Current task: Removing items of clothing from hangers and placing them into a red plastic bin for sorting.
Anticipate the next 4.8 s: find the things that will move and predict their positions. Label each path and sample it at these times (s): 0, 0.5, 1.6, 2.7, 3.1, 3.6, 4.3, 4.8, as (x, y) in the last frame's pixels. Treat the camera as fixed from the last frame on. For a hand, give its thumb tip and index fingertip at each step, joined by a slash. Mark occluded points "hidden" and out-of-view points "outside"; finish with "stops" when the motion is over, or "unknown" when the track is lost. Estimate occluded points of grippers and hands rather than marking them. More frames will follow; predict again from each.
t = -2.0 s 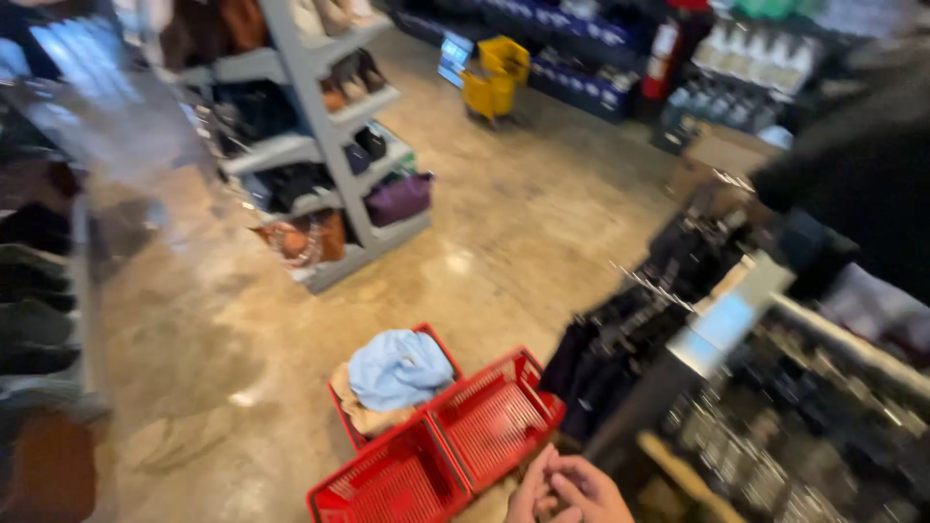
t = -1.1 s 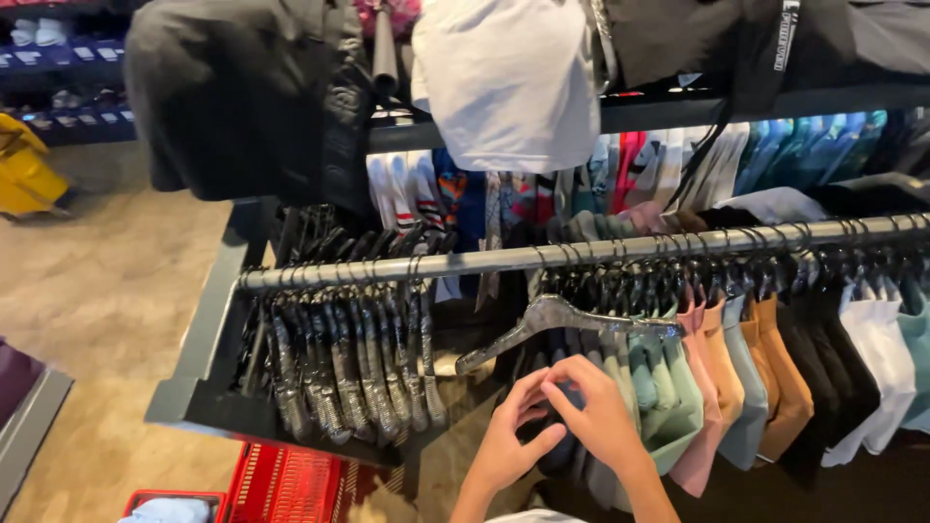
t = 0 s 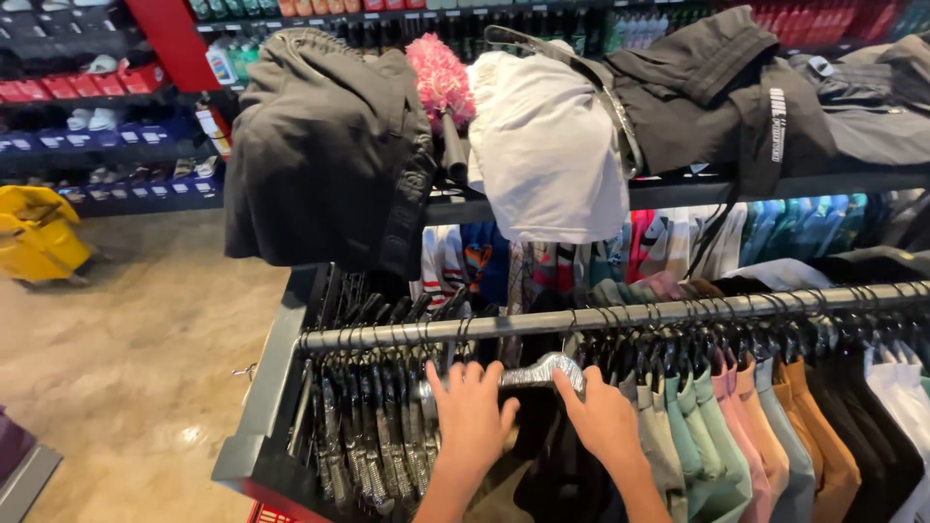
black plastic-wrapped hanger: (552, 369) (567, 368) (543, 376) (476, 399) stops
black plastic-wrapped hanger: hidden hidden hidden (541, 384) (519, 364) (538, 360) (561, 355) (552, 358)
black polo shirt: (552, 462) (552, 462) (552, 462) (542, 457) (522, 430) (536, 432) (552, 443) (546, 458)
left hand: (517, 405)/(499, 368) (530, 422)/(502, 368) (460, 414)/(449, 378) (535, 420)/(543, 427) (503, 395)/(498, 383) (525, 405)/(516, 385) (528, 407)/(527, 399) (516, 411)/(516, 404)
right hand: (560, 375)/(583, 389) (580, 372)/(556, 398) (569, 377)/(576, 385) (559, 424)/(559, 381) (524, 399)/(528, 372) (510, 425)/(501, 416) (552, 391)/(550, 384) (536, 391)/(538, 379)

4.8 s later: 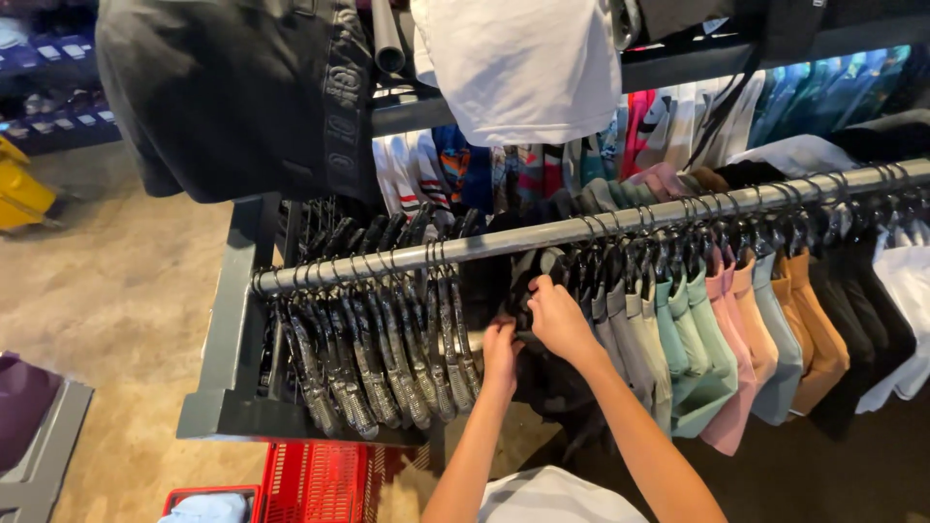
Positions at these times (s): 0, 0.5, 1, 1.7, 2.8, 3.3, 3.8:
black plastic-wrapped hanger: (546, 266) (567, 269) (560, 289) (548, 282) (575, 266) stops
black polo shirt: (541, 370) (568, 383) (570, 393) (546, 358) (531, 377) (461, 455) outside
left hand: (511, 319)/(511, 313) (607, 360)/(571, 303) (587, 386)/(567, 350) (568, 411)/(565, 387) (558, 448)/(559, 423) unknown
right hand: (531, 301)/(533, 288) (606, 358)/(603, 350) (569, 364)/(573, 355) (564, 373)/(561, 387) (552, 386)/(545, 384) unknown

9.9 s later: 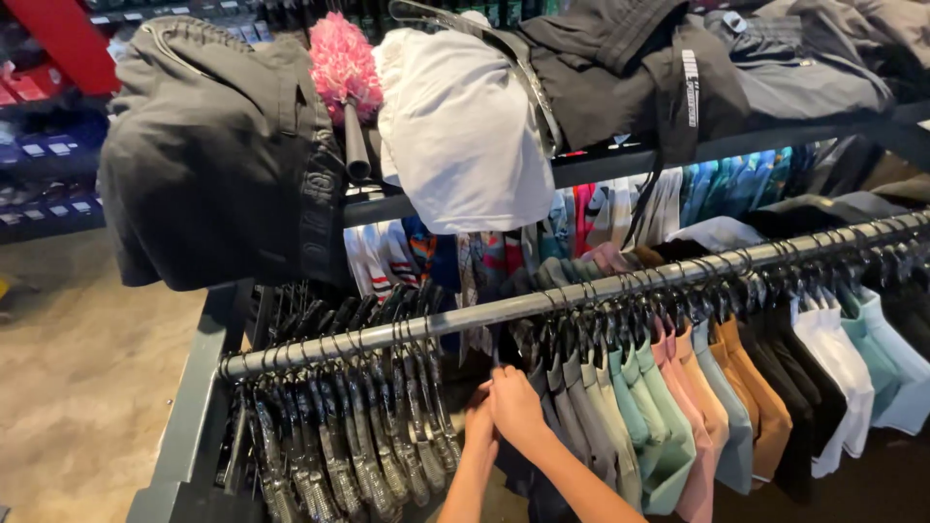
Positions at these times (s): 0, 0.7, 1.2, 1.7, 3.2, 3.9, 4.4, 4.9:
black plastic-wrapped hanger: hidden (491, 346) (523, 360) (522, 372) (534, 335) stops
navy polo shirt: (514, 453) (515, 457) (540, 481) (565, 503) hidden outside outside outside
left hand: (494, 390)/(496, 382) (482, 390)/(486, 387) (550, 408)/(525, 378) (549, 461)/(530, 435) unknown
right hand: (492, 388)/(494, 379) (495, 389)/(495, 369) (547, 437)/(558, 413) (540, 491)/(536, 486) unknown

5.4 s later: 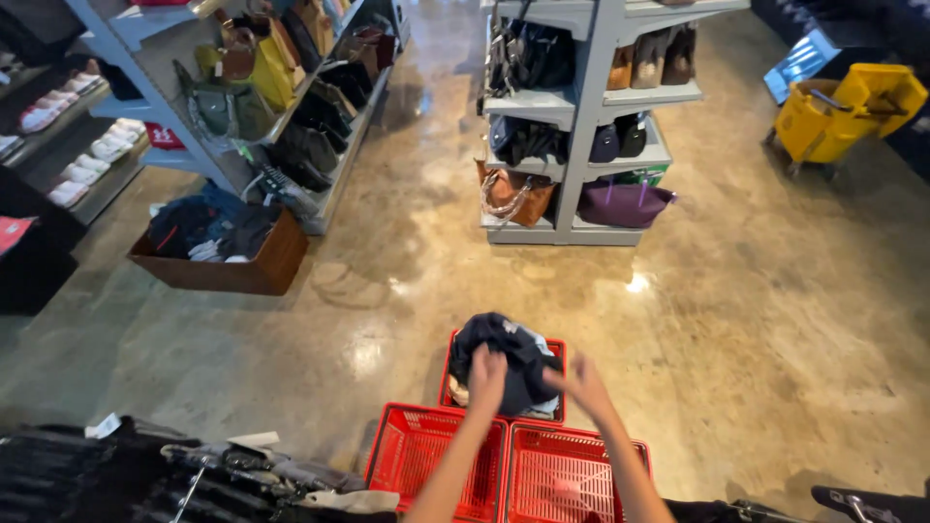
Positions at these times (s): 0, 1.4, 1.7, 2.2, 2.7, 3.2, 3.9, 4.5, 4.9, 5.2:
left hand: (502, 355)/(488, 343) outside outside outside outside outside outside outside outside outside
right hand: (547, 374)/(570, 362) outside outside unknown

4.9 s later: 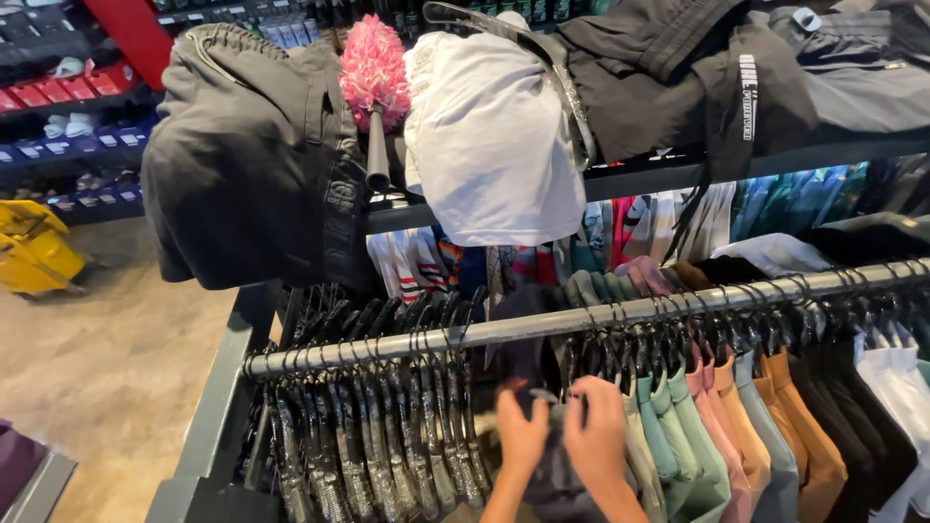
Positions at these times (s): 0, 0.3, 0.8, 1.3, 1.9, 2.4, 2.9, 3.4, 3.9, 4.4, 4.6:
black plastic-wrapped hanger: hidden (559, 364) (537, 396) (556, 440) (597, 416) (597, 416) (597, 416) hidden hidden hidden hidden
gray polo shirt: (552, 458) (560, 434) (543, 521) outside outside outside outside outside outside outside outside
left hand: (541, 400)/(522, 383) (577, 424)/(558, 394) (554, 494)/(538, 457) outside outside outside/(520, 505) outside outside outside outside outside
right hand: (566, 401)/(569, 392) (582, 438)/(577, 411) (566, 490)/(560, 464) (583, 491)/(569, 490) (588, 509)/(575, 505) outside outside outside outside outside outside

